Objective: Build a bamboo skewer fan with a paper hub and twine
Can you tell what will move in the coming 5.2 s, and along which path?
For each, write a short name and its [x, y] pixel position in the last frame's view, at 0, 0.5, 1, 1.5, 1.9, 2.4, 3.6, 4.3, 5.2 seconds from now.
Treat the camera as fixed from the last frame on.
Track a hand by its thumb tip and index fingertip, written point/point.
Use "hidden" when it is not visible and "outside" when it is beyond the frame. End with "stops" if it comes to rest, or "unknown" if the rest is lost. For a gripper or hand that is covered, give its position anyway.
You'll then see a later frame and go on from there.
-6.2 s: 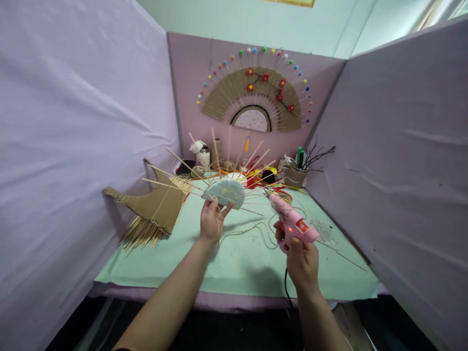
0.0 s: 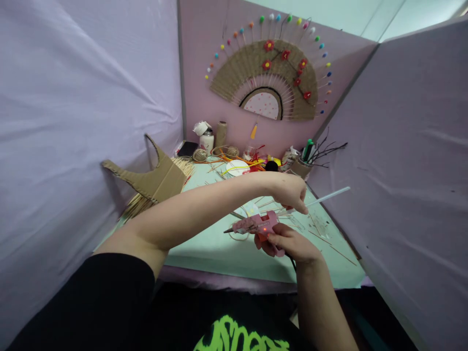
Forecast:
skewer fan with pale blue paper hub: [249, 210] [249, 210] [249, 210] [249, 210] [249, 210] [249, 210] [249, 178] [240, 187] [241, 186]
pink hot glue gun: [257, 225] [258, 228] [259, 229] [256, 229] [265, 221] [285, 199] [305, 213] [270, 222] [268, 220]
long translucent glue stick: [316, 202] [312, 200] [314, 202] [309, 201] [323, 205] [347, 223] [391, 273] [336, 273] [333, 271]
length of jute twine: [237, 238] [237, 238] [237, 238] [237, 238] [237, 238] [237, 238] [261, 217] [234, 217] [236, 217]
left hand: [305, 215]/[290, 213] [301, 216]/[289, 215] [302, 215]/[291, 216] [295, 215]/[287, 216] [287, 194]/[289, 196] [225, 216]/[222, 209] [248, 182]/[242, 177] [239, 196]/[239, 189] [238, 193]/[238, 187]
right hand: [264, 235]/[258, 246] [266, 240]/[258, 248] [265, 238]/[259, 247] [260, 236]/[257, 247] [270, 230]/[263, 241] [283, 201]/[277, 203] [293, 223]/[283, 217] [260, 234]/[252, 225] [261, 231]/[253, 229]

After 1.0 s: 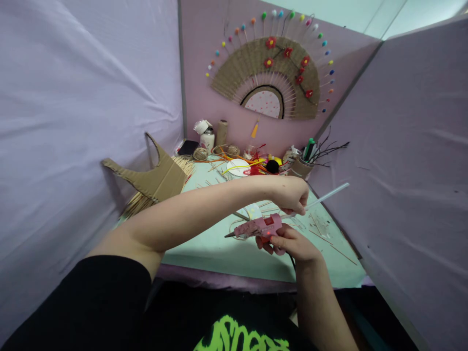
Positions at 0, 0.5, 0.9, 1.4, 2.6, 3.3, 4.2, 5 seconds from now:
skewer fan with pale blue paper hub: [251, 212] [251, 212] [251, 212] [251, 212] [251, 177] [242, 187] stops
pink hot glue gun: [260, 228] [257, 228] [267, 221] [286, 198] [307, 212] [271, 221] stops
long translucent glue stick: [317, 202] [311, 200] [325, 204] [349, 223] [395, 274] [339, 273] [336, 271] [340, 269]
length of jute twine: [239, 240] [239, 240] [239, 240] [239, 240] [263, 216] [235, 217] stops
left hand: [304, 214]/[293, 215] [297, 214]/[289, 216] [289, 193]/[291, 195] [226, 215]/[223, 208] [250, 181]/[243, 176] [240, 195]/[240, 188] stops
right hand: [267, 237]/[260, 246] [262, 236]/[258, 246] [271, 229]/[264, 240] [284, 200]/[278, 202] [295, 223]/[285, 216] [262, 234]/[254, 224] [262, 231]/[255, 228] [265, 230]/[256, 226]

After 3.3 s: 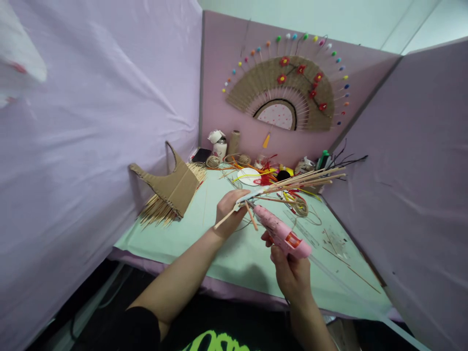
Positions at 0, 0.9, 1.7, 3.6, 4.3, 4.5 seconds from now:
pink hot glue gun: [282, 232] [280, 231] [283, 229] [295, 223] [296, 221] [300, 220]
long translucent glue stick: [355, 294] [352, 293] [358, 291] [365, 279] [366, 276] [367, 274]
length of jute twine: [245, 224] [247, 224] [248, 224] [264, 224] [265, 224] [269, 223]
right hand: [271, 244]/[263, 234] [272, 241]/[264, 238] [274, 240]/[265, 236] [284, 233]/[274, 231] [286, 232]/[278, 231] [291, 230]/[283, 229]

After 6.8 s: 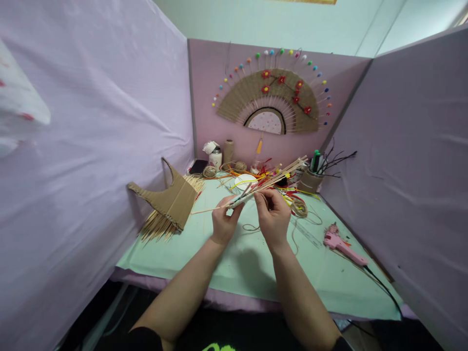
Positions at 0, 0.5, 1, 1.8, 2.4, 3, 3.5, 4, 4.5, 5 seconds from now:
skewer fan with pale blue paper hub: [244, 198] [247, 197] [247, 200] [248, 202] [248, 201] [248, 201] [242, 187] [246, 186] [248, 188] [248, 190]
length of jute twine: [252, 229] [252, 228] [253, 231] [254, 234] [256, 235] [258, 235] [254, 213] [294, 237] stops
left hand: [242, 204]/[240, 197] [242, 205]/[243, 195] [239, 206]/[243, 198] [241, 208]/[245, 200] [242, 208]/[246, 200] [244, 206]/[244, 200] [236, 189]/[235, 188] [242, 193]/[240, 190] [245, 196]/[242, 193] [242, 198]/[242, 193]
right hand: [257, 193]/[256, 195] [262, 194]/[261, 197] [264, 198]/[264, 200] [264, 201]/[264, 206] [267, 199]/[266, 202] [266, 198]/[266, 201] [262, 202]/[265, 192] [240, 205]/[240, 188] [242, 207]/[241, 191] [241, 209]/[239, 194]

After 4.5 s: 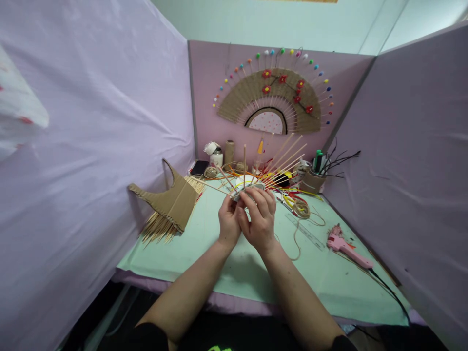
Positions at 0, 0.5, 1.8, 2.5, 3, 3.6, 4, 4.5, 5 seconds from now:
skewer fan with pale blue paper hub: [248, 189] [248, 192] [236, 189] [242, 199] stops
length of jute twine: [295, 240] [295, 239] [291, 257] [286, 257] stops
left hand: [245, 197]/[243, 195] [243, 199]/[242, 195] [227, 189]/[225, 188] [244, 203]/[239, 197] stops
right hand: [242, 208]/[241, 192] [241, 210]/[239, 195] [249, 208]/[252, 193] [237, 218]/[240, 201] [240, 217]/[242, 201] [239, 218]/[240, 202] [237, 220]/[235, 205] [233, 224]/[230, 210] [239, 217]/[242, 197]

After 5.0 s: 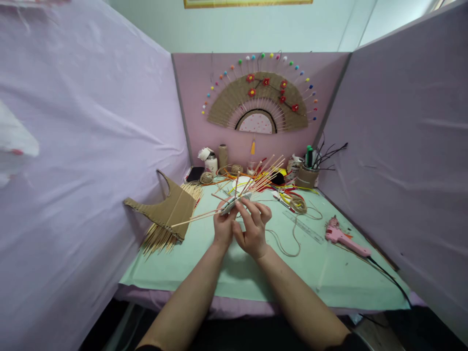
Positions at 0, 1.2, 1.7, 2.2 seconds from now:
right hand: [235, 220]/[236, 201] [233, 223]/[230, 209] [230, 225]/[226, 211] [236, 222]/[233, 221]

